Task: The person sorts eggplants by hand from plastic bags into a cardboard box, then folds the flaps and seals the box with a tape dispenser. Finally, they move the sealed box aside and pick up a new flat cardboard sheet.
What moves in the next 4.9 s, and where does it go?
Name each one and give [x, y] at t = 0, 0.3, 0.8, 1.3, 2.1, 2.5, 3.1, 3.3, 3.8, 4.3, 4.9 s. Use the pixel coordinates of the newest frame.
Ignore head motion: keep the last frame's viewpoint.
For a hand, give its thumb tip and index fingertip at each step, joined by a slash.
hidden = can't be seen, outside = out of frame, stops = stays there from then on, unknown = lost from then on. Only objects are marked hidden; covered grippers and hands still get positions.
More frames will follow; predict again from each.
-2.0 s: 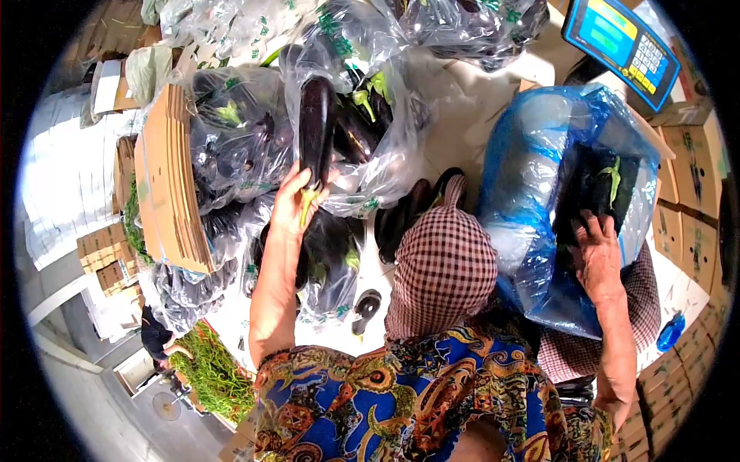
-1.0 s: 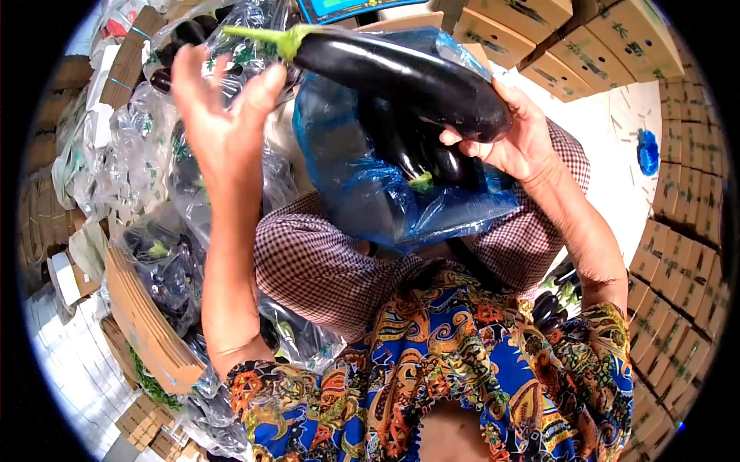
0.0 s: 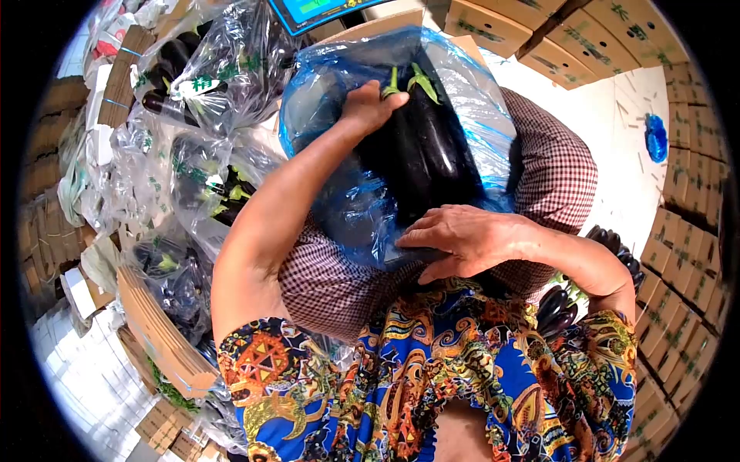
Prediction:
thick curved eggplant: hidden hidden hidden hidden [235, 241] [243, 240] [227, 251] [220, 238] [349, 100] [362, 78] [305, 69]
left hand: [407, 97]/[381, 95] [404, 115]/[382, 105] [250, 169]/[262, 156] [258, 218]/[253, 212] [228, 257]/[221, 253] [234, 231]/[219, 238] [199, 246]/[202, 243] [184, 233]/[197, 226] [252, 116]/[291, 134] [369, 106]/[356, 67] [297, 55]/[289, 52]
right hand: [425, 279]/[404, 241] [437, 281]/[416, 238] [420, 176]/[414, 157] [415, 187]/[398, 167] [395, 190]/[389, 172] [388, 189]/[388, 172] [392, 195]/[382, 178] [391, 203]/[376, 182] [413, 102]/[395, 49] [463, 15]/[426, 52] [420, 243]/[412, 241]

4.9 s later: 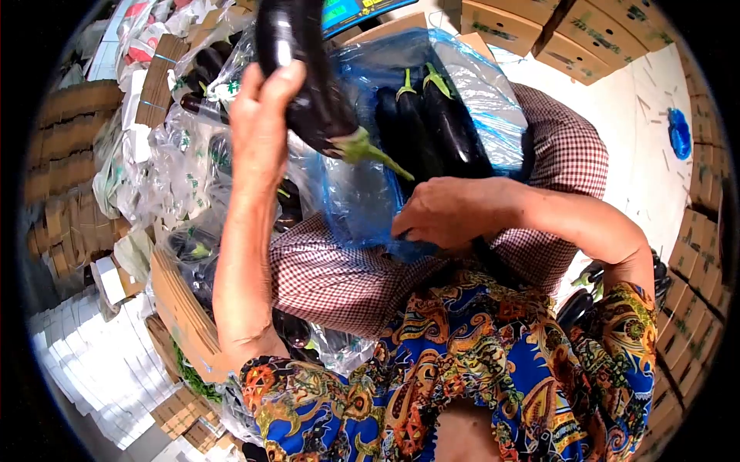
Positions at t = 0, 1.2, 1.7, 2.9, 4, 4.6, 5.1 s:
long dark eggplant: [416, 133] [416, 133] [416, 133] [416, 133] [416, 133] [422, 157] [413, 152]
thick curved eggplant: [303, 75] [319, 89] [382, 112] [367, 119] [371, 109] [379, 107] [379, 115]
left hand: [293, 64]/[293, 62] [326, 55]/[281, 41] [394, 120]/[365, 112] [361, 113]/[347, 87] [375, 146]/[388, 133] [383, 155]/[398, 144] [379, 160]/[399, 146]
right hand: [422, 234]/[416, 233] [416, 224]/[424, 202] [364, 293]/[362, 281] [432, 156]/[427, 138] [419, 138]/[398, 132] [429, 144]/[413, 135] [417, 116]/[412, 109]

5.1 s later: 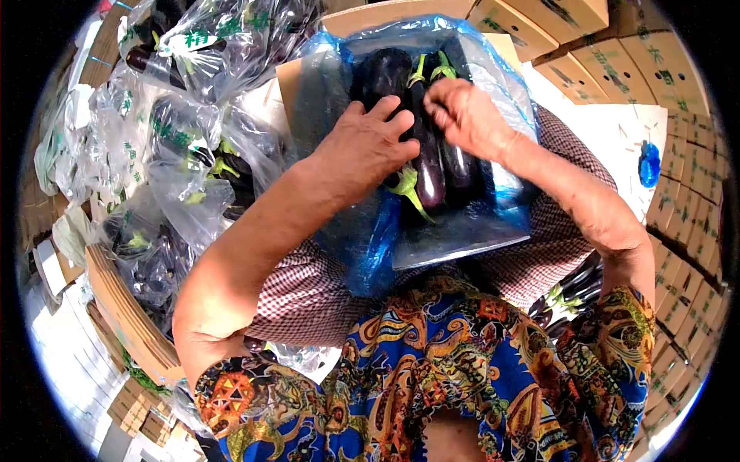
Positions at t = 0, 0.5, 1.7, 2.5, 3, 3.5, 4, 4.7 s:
long dark eggplant: [425, 156] [421, 134] [325, 90] [222, 204] [209, 244] stops
thick curved eggplant: [387, 102] [390, 100] [398, 125] stops
small dark eggplant: hidden hidden hidden [298, 267] [293, 261] [300, 262] [326, 303] hidden
left hand: [382, 158]/[410, 146] [362, 143]/[407, 124] [330, 118]/[323, 58] [210, 175]/[191, 179] [308, 269]/[290, 260] [309, 270]/[286, 270] [334, 308]/[313, 305] [331, 245]/[312, 238]
right hand: [435, 113]/[429, 103] [407, 84]/[409, 64] [486, 40]/outside [380, 120]/[407, 96] [389, 114]/[435, 82] [393, 110]/[427, 92] [389, 109]/[409, 102] [405, 114]/[425, 126]

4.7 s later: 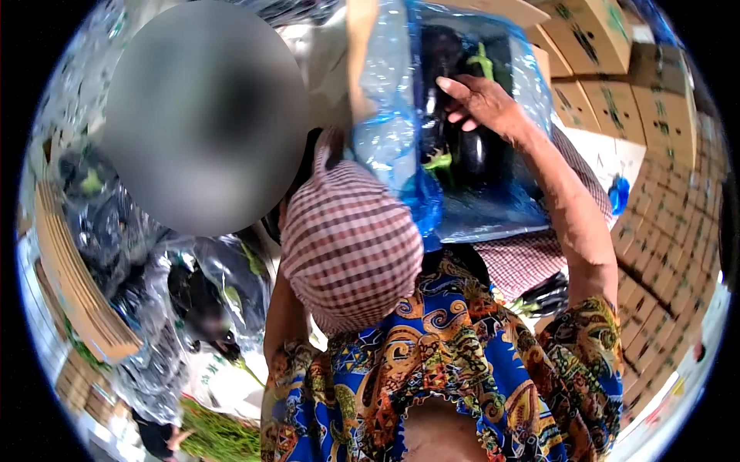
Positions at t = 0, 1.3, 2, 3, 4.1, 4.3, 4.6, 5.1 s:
straight glossy eggplant: [319, 260] [319, 260] [333, 250] [296, 235] [242, 101] [200, 96] [487, 54] [455, 113]
left hand: [305, 208]/[285, 200] [271, 245]/[245, 241] [344, 261]/[319, 246] [306, 235]/[272, 226] [233, 113]/[241, 107] [202, 129]/[194, 100] [456, 104]/outside [461, 138]/[456, 78]
right hand: [438, 79]/[445, 99] [470, 133]/[464, 125] [480, 140]/[468, 130] [462, 143]/[454, 137] [479, 162]/[466, 142] [478, 157]/[470, 142] [469, 143]/[465, 122] [477, 136]/[469, 123]

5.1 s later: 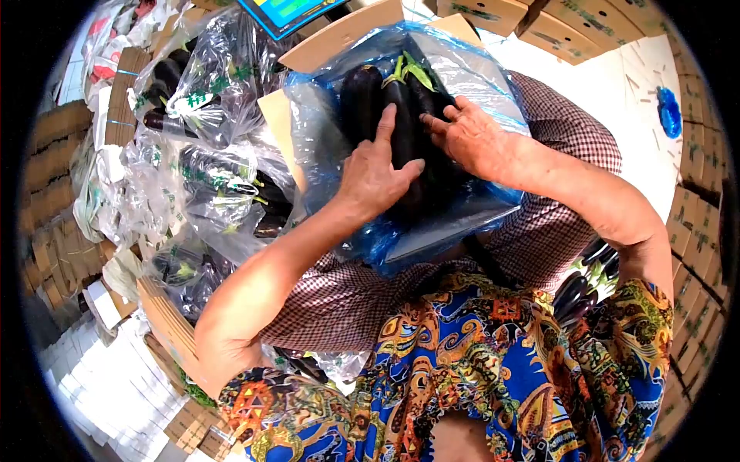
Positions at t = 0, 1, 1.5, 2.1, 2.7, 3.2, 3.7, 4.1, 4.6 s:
blue plastic liner bag: [405, 150] [405, 150] [400, 147] [405, 151] [411, 168] [424, 167] [425, 172] [426, 174] [408, 123]
left hand: [418, 164]/[389, 110] [310, 134]/[296, 104] [299, 122]/[272, 98] [302, 134]/[297, 137] [323, 173]/[313, 141] [348, 210]/[338, 167] [343, 205]/[353, 202] [371, 261]/[377, 271] [323, 168]/[318, 141]
right hand: [450, 147]/[440, 137] [468, 67]/[463, 48] [422, 49]/[428, 21] [463, 49]/[468, 44] [479, 100]/[445, 69] [498, 112]/[497, 61] [506, 127]/[506, 131] [513, 189]/[499, 185] [490, 134]/[487, 107]

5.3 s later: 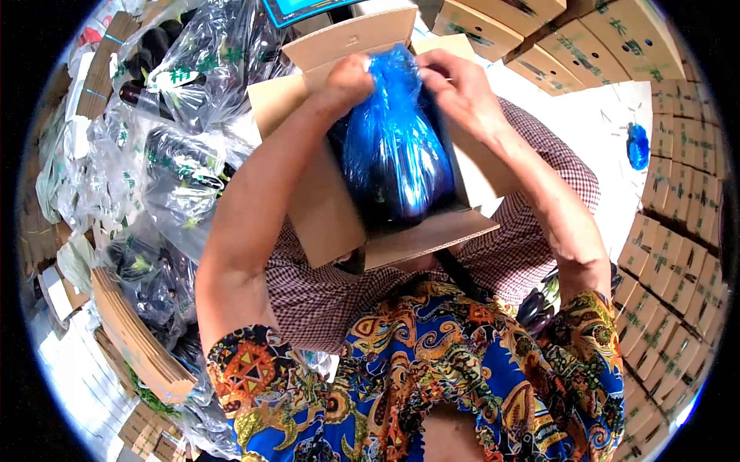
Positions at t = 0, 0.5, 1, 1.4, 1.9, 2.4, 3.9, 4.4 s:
blue plastic liner bag: [395, 133] [399, 150] [399, 143] [396, 140] [389, 136] [394, 135] [393, 129] [383, 140]
left hand: [379, 81]/[382, 80] [394, 66]/[402, 49] [405, 170]/[412, 147] [372, 141]/[377, 119] [367, 92]/[345, 74] [377, 93]/[352, 72] [373, 101]/[344, 64] [370, 94]/[362, 61]
right hand: [422, 71]/[418, 67] [378, 101]/[379, 84] [390, 102]/[384, 87] [423, 143]/[415, 123] [398, 145]/[389, 104] [389, 148]/[384, 99] [383, 181]/[377, 118] [386, 179]/[388, 117]

